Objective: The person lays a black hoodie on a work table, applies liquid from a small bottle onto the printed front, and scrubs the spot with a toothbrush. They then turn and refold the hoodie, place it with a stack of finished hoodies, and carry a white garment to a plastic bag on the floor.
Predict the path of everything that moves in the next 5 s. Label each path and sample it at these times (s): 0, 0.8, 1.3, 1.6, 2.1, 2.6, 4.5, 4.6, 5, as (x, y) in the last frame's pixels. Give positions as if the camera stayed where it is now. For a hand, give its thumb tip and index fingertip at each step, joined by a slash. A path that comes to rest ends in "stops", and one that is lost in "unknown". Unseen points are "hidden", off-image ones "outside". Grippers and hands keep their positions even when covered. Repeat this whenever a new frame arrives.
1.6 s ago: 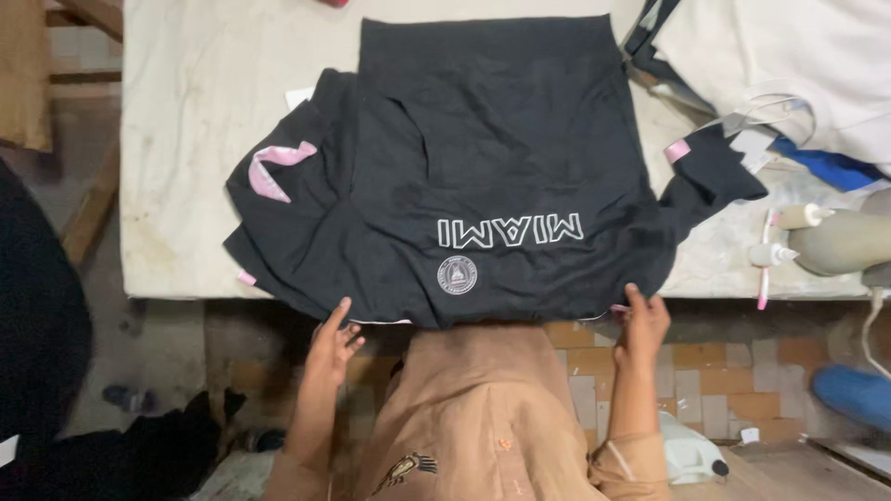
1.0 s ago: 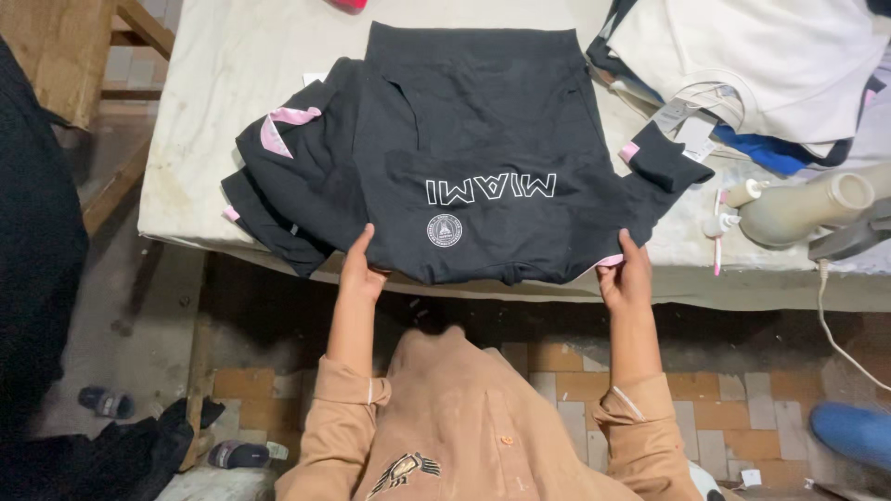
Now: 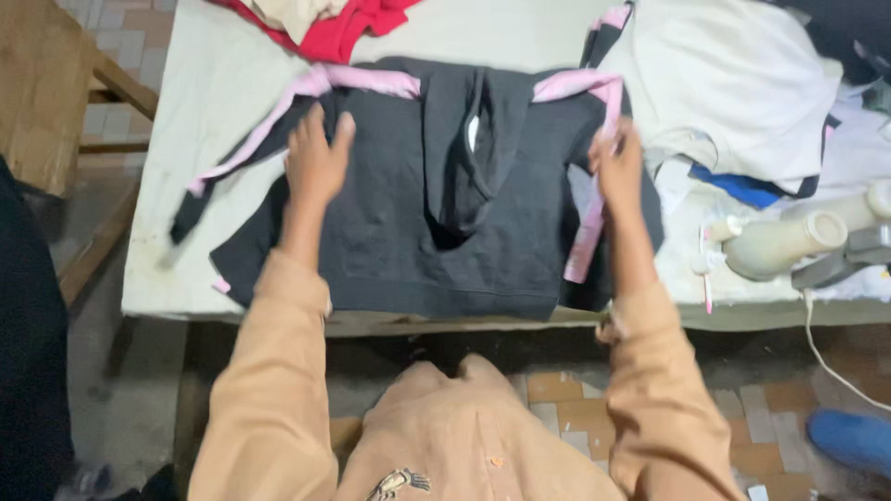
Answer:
black long-sleeved MIAMI hoodie with round crest: (452, 195) (457, 203) (449, 247) (447, 232) (451, 214) (446, 207) (458, 197) (451, 202) (423, 219)
left hand: (353, 118)/(318, 99) (345, 293)/(344, 305) (357, 354)/(353, 365) (371, 320)/(349, 341) (397, 177)/(382, 164) (338, 101)/(321, 101) (518, 296)/(521, 289) (454, 270)/(456, 266) (302, 361)/(299, 358)
right hand: (600, 120)/(602, 117) (553, 321)/(590, 326) (557, 351)/(563, 350) (550, 331)/(566, 331) outside (559, 228)/(612, 188) (711, 78)/(711, 67) unknown

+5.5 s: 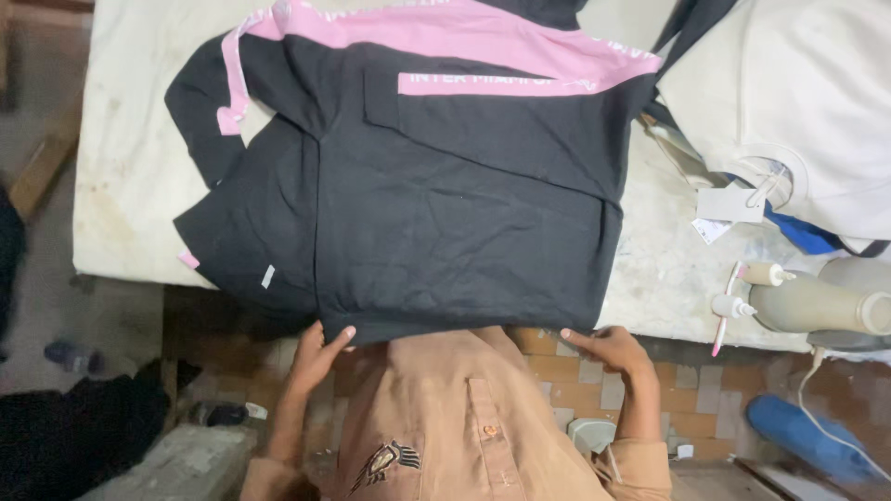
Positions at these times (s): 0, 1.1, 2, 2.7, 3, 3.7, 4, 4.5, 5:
black long-sleeved MIAMI hoodie with round crest: (471, 181) (486, 177) (496, 175) (476, 183) (472, 184) (452, 190) (449, 182) (458, 187) (469, 187)
left hand: (353, 331)/(350, 326) outside (555, 250)/(539, 202) (357, 257)/(310, 227) (323, 313)/(311, 308) (367, 355)/(367, 358) (377, 363)/(375, 366) (405, 295)/(395, 277) (478, 199)/(467, 182)
right hand: (567, 332)/(591, 347) (625, 384)/(626, 398) (703, 377)/(697, 382) (574, 348)/(575, 360) (552, 335)/(553, 340) outside outside (499, 267)/(508, 256) (561, 355)/(567, 345)

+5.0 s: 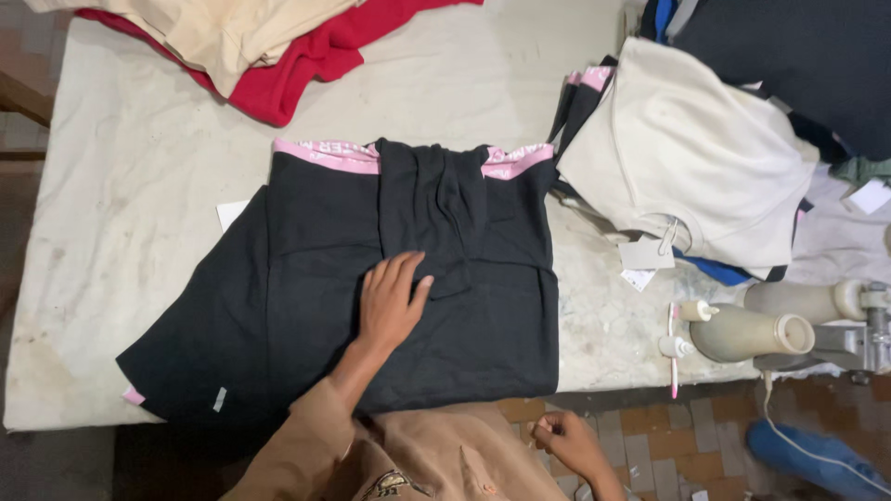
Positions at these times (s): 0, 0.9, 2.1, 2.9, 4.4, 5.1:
black long-sleeved MIAMI hoodie with round crest: (414, 276) (416, 279) (427, 231) (439, 206) (439, 297) (443, 306)
left hand: (423, 285)/(411, 271) (294, 380)/(308, 386) (265, 186)/(281, 180) (297, 151)/(279, 144) (270, 310)/(263, 300) (343, 283)/(328, 273)
right hand: (534, 421)/(539, 409) (606, 375)/(592, 363) (581, 204)/(567, 193) (553, 174)/(559, 177) (586, 340)/(588, 336) (556, 320)/(551, 310)

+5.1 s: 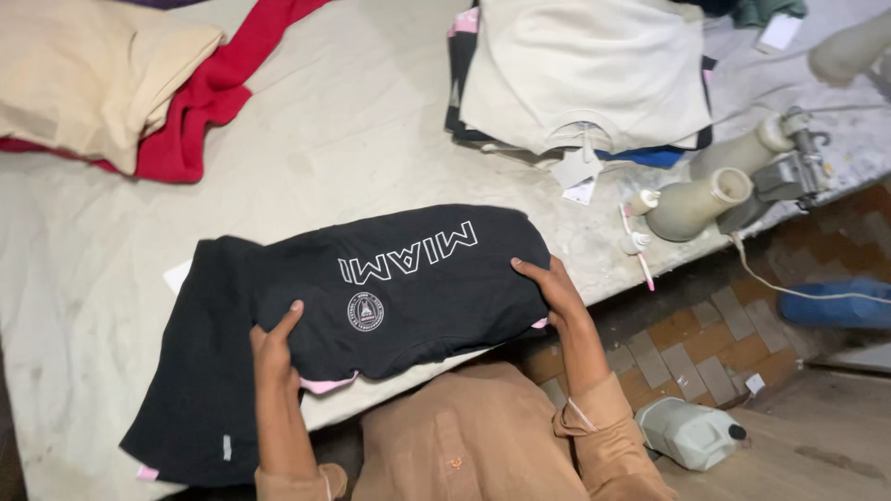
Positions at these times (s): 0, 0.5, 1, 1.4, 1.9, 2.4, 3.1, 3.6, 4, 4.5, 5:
black long-sleeved MIAMI hoodie with round crest: (406, 289) (588, 82) (469, 66) stops
black sleeveless MIAMI hoodie with hang tag: (202, 369) (202, 369) (202, 369) (193, 375) (157, 396) (282, 366) (301, 283) (348, 265) (329, 313) (352, 301) (343, 290)
small white sticker: (226, 447) (226, 447) (226, 447) (226, 447) (226, 447) (226, 447) (226, 447) (226, 447) (226, 447) (226, 447) (420, 250)
left hand: (302, 303)/(288, 299) (366, 82)/(363, 58) (433, 294)/(421, 268) (232, 445)/(174, 472) (212, 397)/(202, 405) (323, 402)/(320, 372) (155, 167)/(77, 101) (299, 339)/(266, 338) (247, 402)/(202, 394) (413, 243)/(389, 207) (422, 267)/(404, 224)
right hand: (514, 262)/(511, 255) (787, 99)/(798, 51) (587, 219)/(589, 215) (448, 256)/(446, 254) (385, 308)/(382, 297) (453, 290)/(443, 277) (523, 142)/(512, 140) (460, 290)/(482, 267) (506, 350)/(520, 320) (443, 215)/(453, 207) (413, 233)/(410, 232)

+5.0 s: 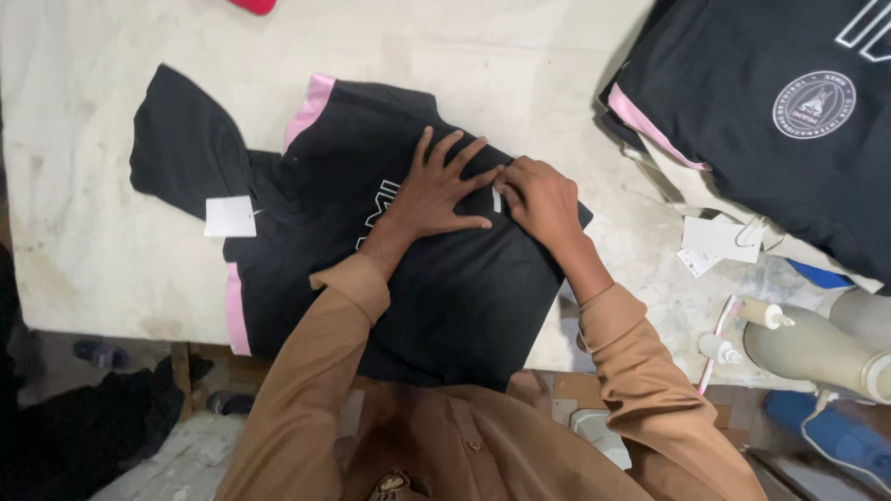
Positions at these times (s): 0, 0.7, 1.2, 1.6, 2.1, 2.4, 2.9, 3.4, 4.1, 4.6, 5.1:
black sleeveless MIAMI hoodie with hang tag: (404, 244) (396, 240) (403, 232) (395, 223) (396, 222) (402, 227) (402, 238) (402, 246) (400, 244) (391, 231) (396, 231)
small white sticker: (497, 199) (462, 210) (446, 231) (455, 239) (629, 257) (608, 327) hidden hidden hidden hidden hidden
small white squeeze bottle: (717, 348) (717, 348) (717, 348) (717, 348) (717, 348) (717, 348) (717, 348) (717, 348) (734, 356) (575, 235) (527, 200)
pink and white toothbrush: (711, 360) (711, 360) (711, 360) (711, 360) (711, 360) (711, 360) (723, 359) (724, 349) (726, 341) stops
left hand: (492, 228)/(499, 169) (483, 185)/(502, 160) (494, 196)/(488, 180) (498, 195)/(495, 182) (494, 199)/(504, 167) (489, 185)/(508, 153) (497, 219)/(509, 203) (484, 198)/(505, 192) (485, 192)/(494, 167) (501, 197)/(496, 154) (517, 206)/(510, 150)
right hand: (504, 188)/(501, 185) (510, 182)/(511, 177) (506, 209)/(511, 198) (506, 196)/(518, 194) (654, 175)/(656, 176) (595, 300)/(600, 275) (704, 391)/(712, 384) (695, 364)/(712, 364) (708, 340)/(728, 338) (560, 233)/(580, 218) (526, 204)/(530, 182)

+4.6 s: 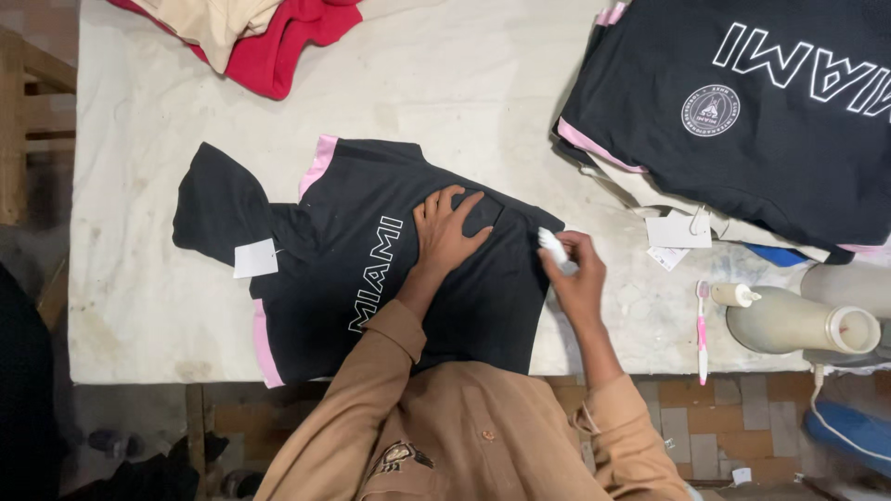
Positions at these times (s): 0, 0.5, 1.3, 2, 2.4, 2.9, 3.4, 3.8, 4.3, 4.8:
small white squeeze bottle: (553, 246) (511, 223) (516, 213) (507, 243) (507, 244) (508, 231) (651, 291) (636, 294) stops
pink and white toothbrush: (702, 334) (702, 334) (702, 334) (702, 334) (702, 334) (702, 334) (702, 334) (720, 329) (518, 267) (502, 264)
left hand: (489, 229)/(479, 193) (504, 235)/(491, 189) (506, 234)/(495, 191) (475, 228)/(491, 216) (479, 229)/(485, 211) (479, 227)/(481, 213) (477, 226)/(479, 218) (476, 230)/(481, 221) (483, 261)/(474, 219) (486, 262)/(474, 216)
right hand: (542, 250)/(557, 235) (510, 230)/(510, 211) (517, 219)/(521, 201) (502, 250)/(512, 235) (503, 250)/(510, 234) (504, 237)/(514, 221) (632, 285)/(675, 276) (700, 346)/(737, 337) (533, 292)/(533, 278) (527, 278)/(517, 254)

